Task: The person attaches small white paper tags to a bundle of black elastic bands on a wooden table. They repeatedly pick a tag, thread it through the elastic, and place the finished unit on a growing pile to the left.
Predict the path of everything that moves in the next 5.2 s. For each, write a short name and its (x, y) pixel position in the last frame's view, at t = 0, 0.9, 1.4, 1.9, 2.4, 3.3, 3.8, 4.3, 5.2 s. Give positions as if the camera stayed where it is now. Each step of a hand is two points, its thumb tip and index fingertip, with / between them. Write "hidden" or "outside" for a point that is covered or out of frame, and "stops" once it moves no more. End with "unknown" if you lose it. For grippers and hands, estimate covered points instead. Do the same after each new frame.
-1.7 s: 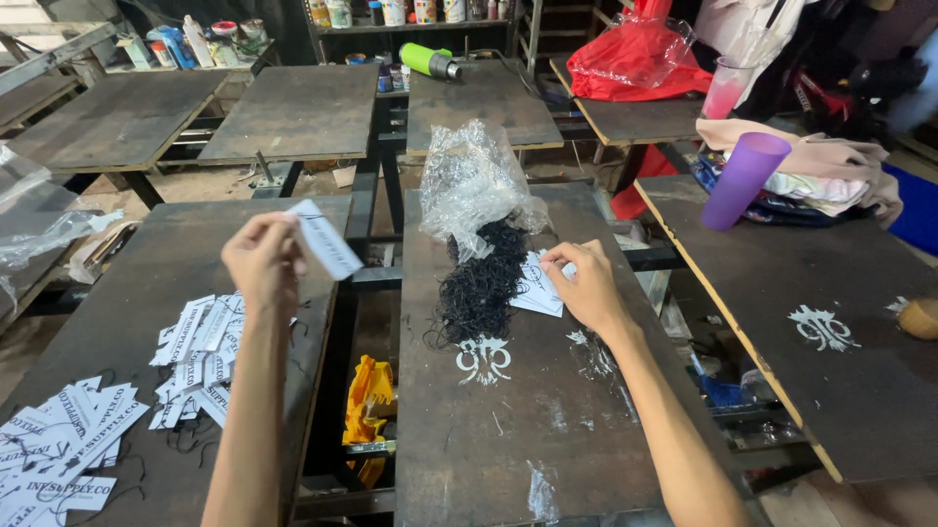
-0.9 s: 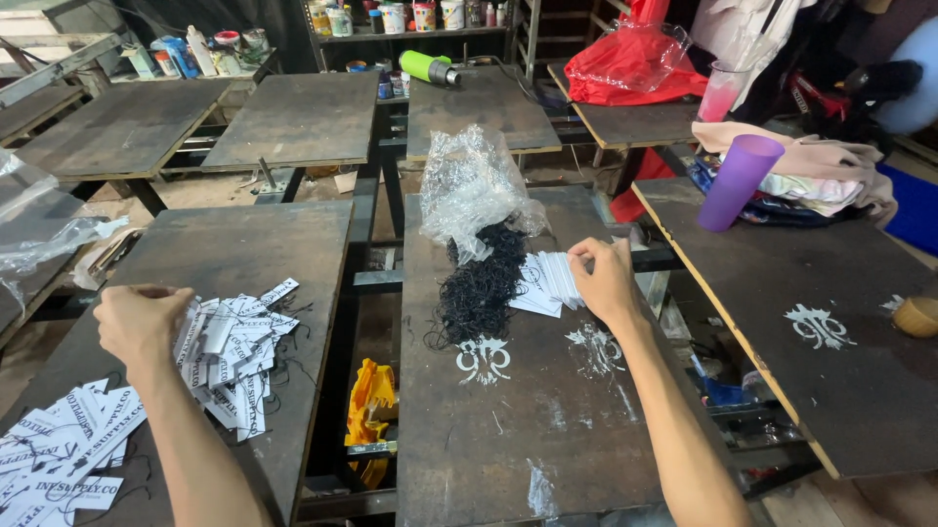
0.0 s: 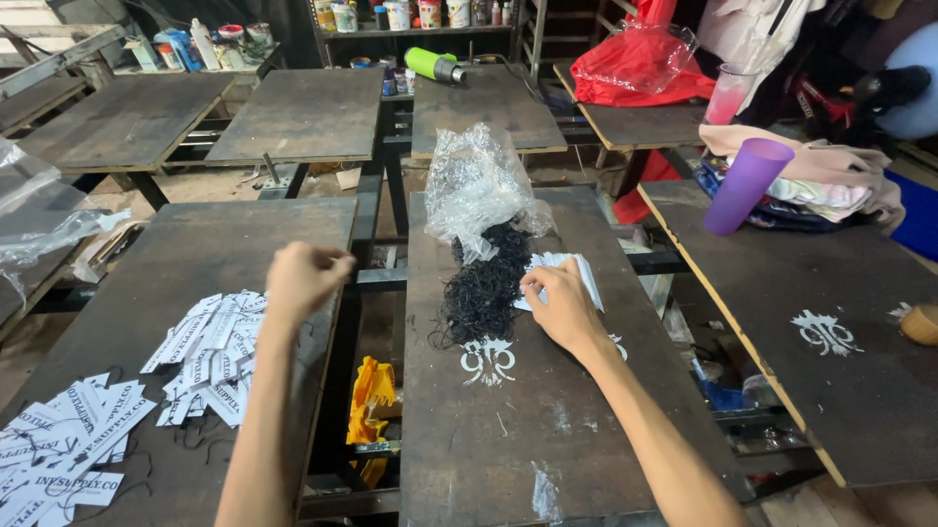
black elastic string: hidden hidden (482, 295) (487, 293) (490, 291) (557, 243) (556, 244) (560, 242) (572, 240)
left hand: (353, 263)/(353, 259) (430, 318)/(427, 309) (473, 305)/(479, 295) (486, 295)/(489, 286) (483, 296)/(483, 284) (472, 316)/(475, 299) (464, 310)/(468, 300) (449, 304)/(449, 306) (474, 319)/(476, 302)
right hand: (527, 291)/(523, 290) (517, 292)/(515, 291) (484, 296)/(481, 298) (487, 301)/(485, 293) (494, 285)/(492, 279) (560, 249)/(557, 247) (557, 251)/(554, 249) (561, 248)/(558, 247) (573, 244)/(569, 243)

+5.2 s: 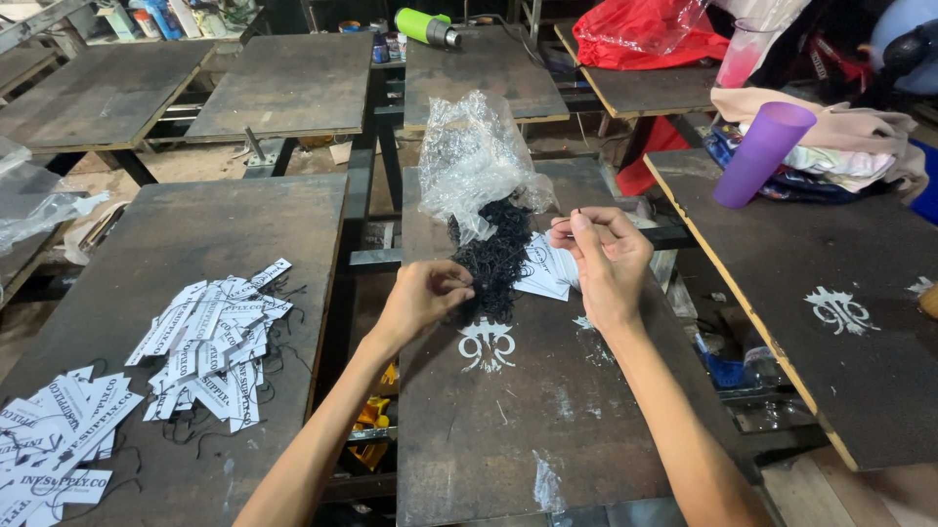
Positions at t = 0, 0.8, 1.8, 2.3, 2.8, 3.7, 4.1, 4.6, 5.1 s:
white printed paper tag: hidden hidden hidden hidden hidden hidden (591, 252) (582, 235) (536, 247)
black elastic string: (573, 212) (567, 214) (552, 224) (498, 258) (489, 279) (466, 267) (463, 264) (463, 265) (472, 267)
left hand: (470, 297)/(472, 279) (467, 298)/(467, 282) (456, 286)/(457, 283) (479, 269)/(488, 250) (492, 281)/(496, 260) (465, 264)/(464, 249) (460, 264)/(459, 251) (461, 264)/(459, 251) (471, 269)/(463, 253)
right hand: (574, 217)/(571, 216) (567, 215)/(565, 214) (553, 229)/(550, 227) (509, 255)/(508, 251) (488, 277)/(484, 280) (598, 260)/(597, 250) (598, 256)/(600, 249) (591, 243)/(599, 225) (533, 258)/(536, 246)

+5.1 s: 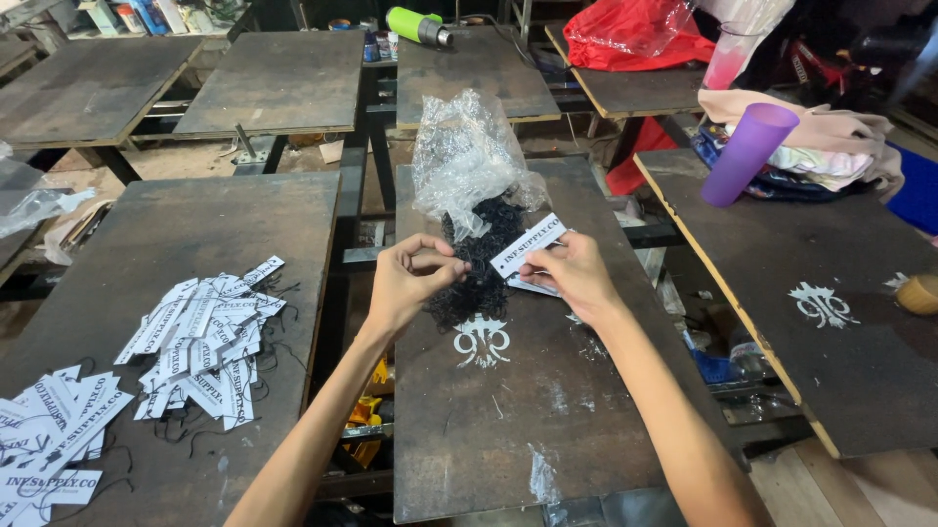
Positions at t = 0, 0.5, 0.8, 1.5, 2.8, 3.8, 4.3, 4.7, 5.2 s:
white printed paper tag: (529, 246) (507, 251) (504, 254) (497, 263) (481, 235) (411, 192) (363, 172) (229, 153) (158, 228)
black elastic string: (466, 266) (475, 274) (475, 277) (481, 278) (488, 259) (400, 230) (357, 215) hidden hidden
left hand: (465, 268)/(457, 253) (474, 278)/(468, 263) (477, 281)/(474, 257) (477, 281)/(482, 269) (457, 270)/(460, 260) (398, 229)/(402, 231) (355, 211)/(361, 211) (227, 204)/(234, 201) (130, 247)/(143, 273)
right hand: (526, 257)/(529, 246) (509, 261)/(522, 228) (506, 265)/(521, 231) (503, 263)/(503, 252) (522, 249)/(517, 254) (561, 226)/(556, 229) (498, 280)/(495, 282) (552, 231)/(544, 226) (596, 216)/(598, 210)

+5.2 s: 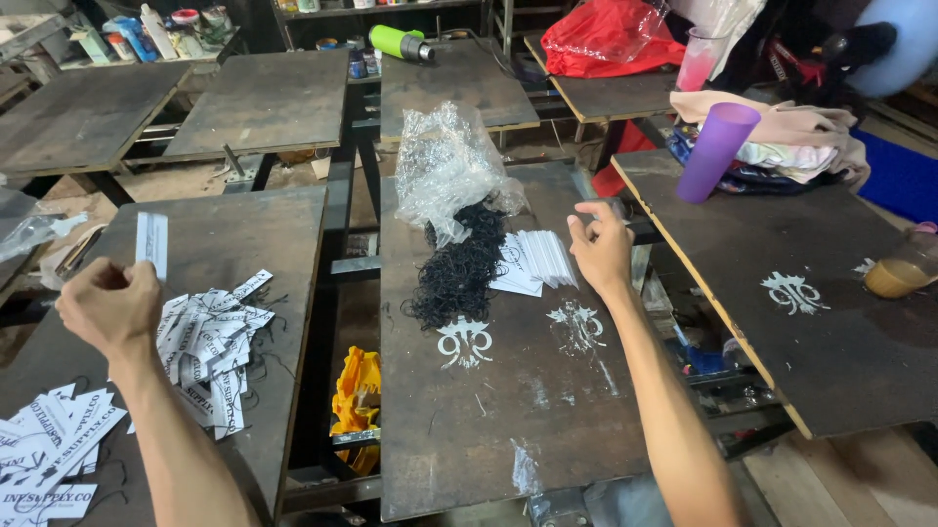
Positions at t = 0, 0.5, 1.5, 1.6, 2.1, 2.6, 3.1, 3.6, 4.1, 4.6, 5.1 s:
black elastic string: hidden hidden hidden hidden (424, 272) (451, 278) (422, 255) (441, 266) (428, 258) (409, 255) (435, 267)
left hand: (124, 267)/(137, 292) (135, 283)/(139, 293) (411, 311)/(409, 291) (409, 314)/(410, 296) (425, 278)/(426, 273) (450, 270)/(452, 269) (420, 251)/(424, 252) (442, 265)/(445, 265) (429, 256)/(433, 253) (405, 243)/(409, 242) (428, 247)/(434, 249)
right hand: (572, 218)/(574, 212) (565, 226)/(563, 225) (504, 280)/(499, 281) (502, 280)/(498, 281) (486, 277)/(484, 273) (460, 297)/(457, 293) (468, 302)/(475, 304) (450, 310)/(453, 307) (449, 307)/(453, 305) (474, 294)/(469, 291) (445, 307)/(445, 305)

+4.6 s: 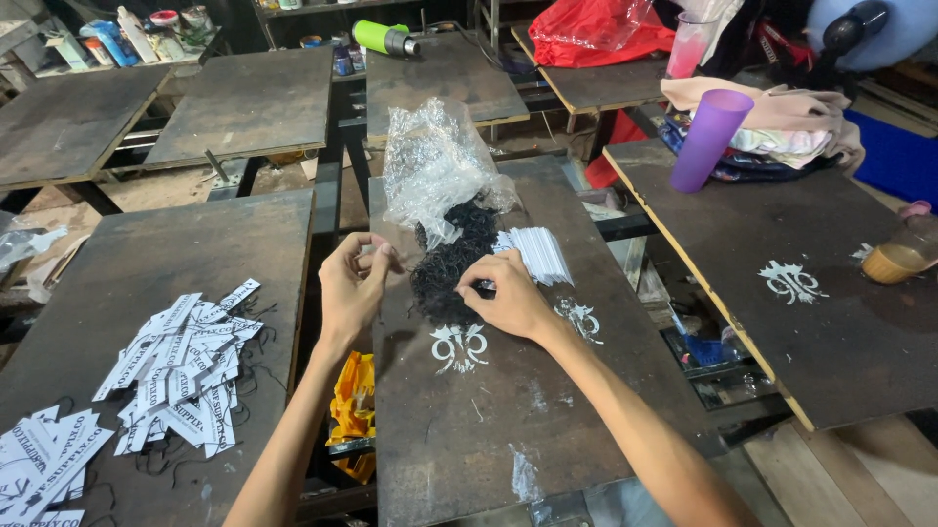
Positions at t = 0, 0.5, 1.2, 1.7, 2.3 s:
black elastic string: (394, 256) (421, 267) (451, 277) stops
left hand: (389, 244)/(393, 243) (413, 247)/(419, 250) (456, 292)/(452, 272) (444, 290)/(439, 280) (448, 286)/(447, 275)
right hand: (464, 293)/(458, 290) (434, 308)/(434, 305) (450, 269)/(449, 261) (464, 256)/(463, 253) (461, 263)/(470, 262)

